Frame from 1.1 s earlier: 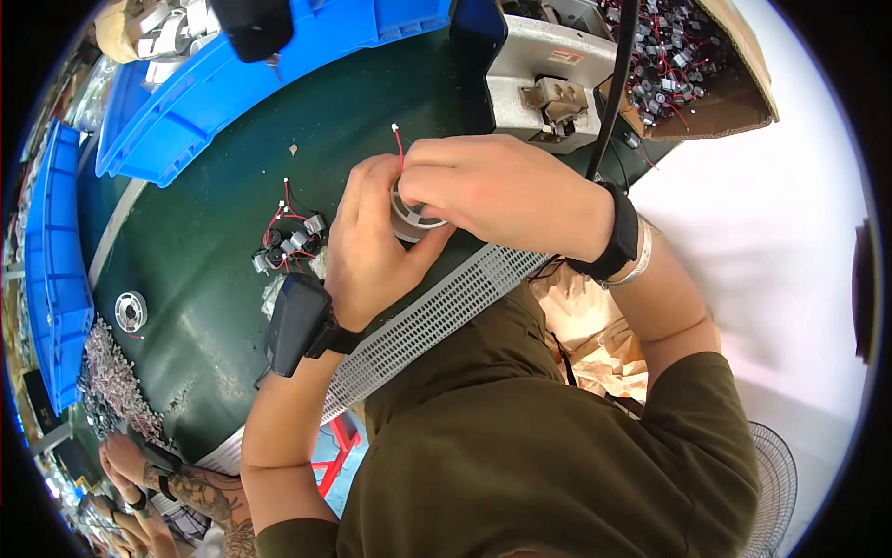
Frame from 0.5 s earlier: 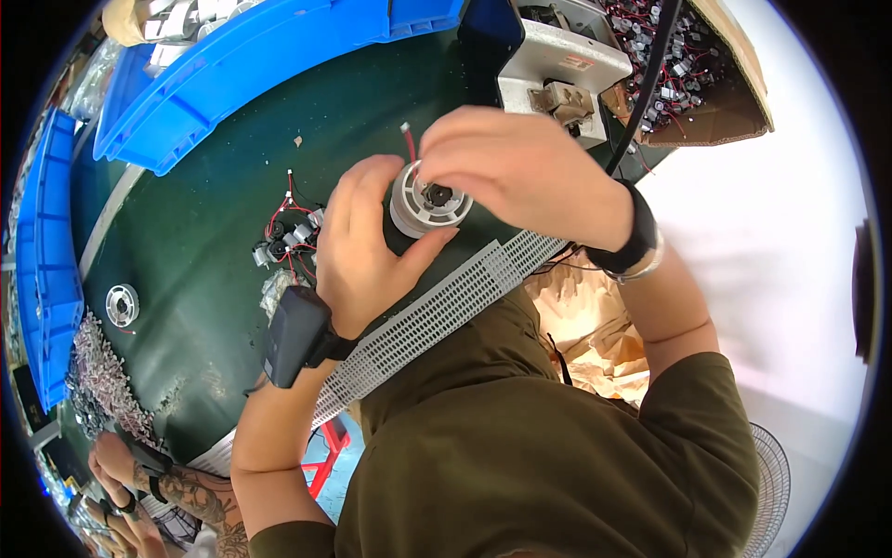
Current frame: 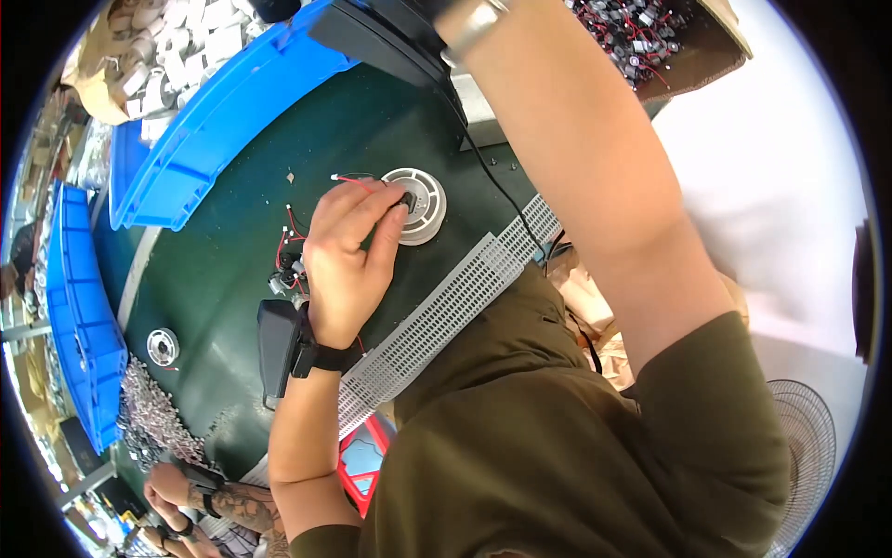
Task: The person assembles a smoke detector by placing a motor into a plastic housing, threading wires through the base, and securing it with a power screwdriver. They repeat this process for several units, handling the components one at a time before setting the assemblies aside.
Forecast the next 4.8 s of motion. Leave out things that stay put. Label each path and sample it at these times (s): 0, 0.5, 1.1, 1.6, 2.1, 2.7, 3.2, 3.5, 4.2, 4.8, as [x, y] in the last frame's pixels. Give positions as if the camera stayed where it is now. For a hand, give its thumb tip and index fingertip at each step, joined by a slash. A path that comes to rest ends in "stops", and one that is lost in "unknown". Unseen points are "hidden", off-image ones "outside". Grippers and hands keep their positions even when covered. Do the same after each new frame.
round white plastic housing: [413, 202] [412, 204] [389, 214] [401, 208] [407, 204] [407, 203] [405, 204] [282, 202] hidden hidden
small motor with red wires: [407, 201] [405, 203] [389, 214] [398, 208] [407, 202] [409, 202] [411, 203] hidden hidden hidden
black power screwdriver: hidden [526, 19] [554, 57] [599, 68] [472, 77] [478, 100] [505, 77] outside outside outside
left hand: [412, 219]/[407, 196] [394, 208]/[399, 195] [396, 249]/[386, 209] [406, 241]/[395, 206] [418, 235]/[404, 204] [422, 236]/[408, 205] [425, 240]/[407, 206] [313, 226]/[269, 210] [131, 171]/[118, 163] [126, 131]/[106, 124]

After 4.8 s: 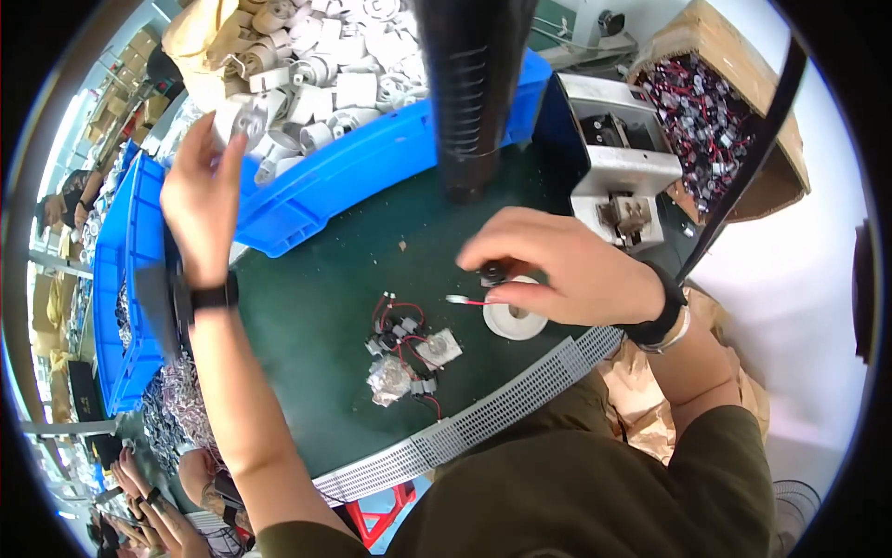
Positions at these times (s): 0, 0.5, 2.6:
black power screwdriver: [471, 70] hidden [695, 200]
round white plastic housing: [241, 123] [516, 300] [508, 300]
small motor with red wires: [493, 272] [580, 249] [505, 300]
left hand: [251, 136]/[227, 118] [510, 334]/[528, 307] [502, 329]/[510, 303]
right hand: [497, 294]/[472, 259] [573, 273]/[572, 233] [724, 166]/[726, 110]

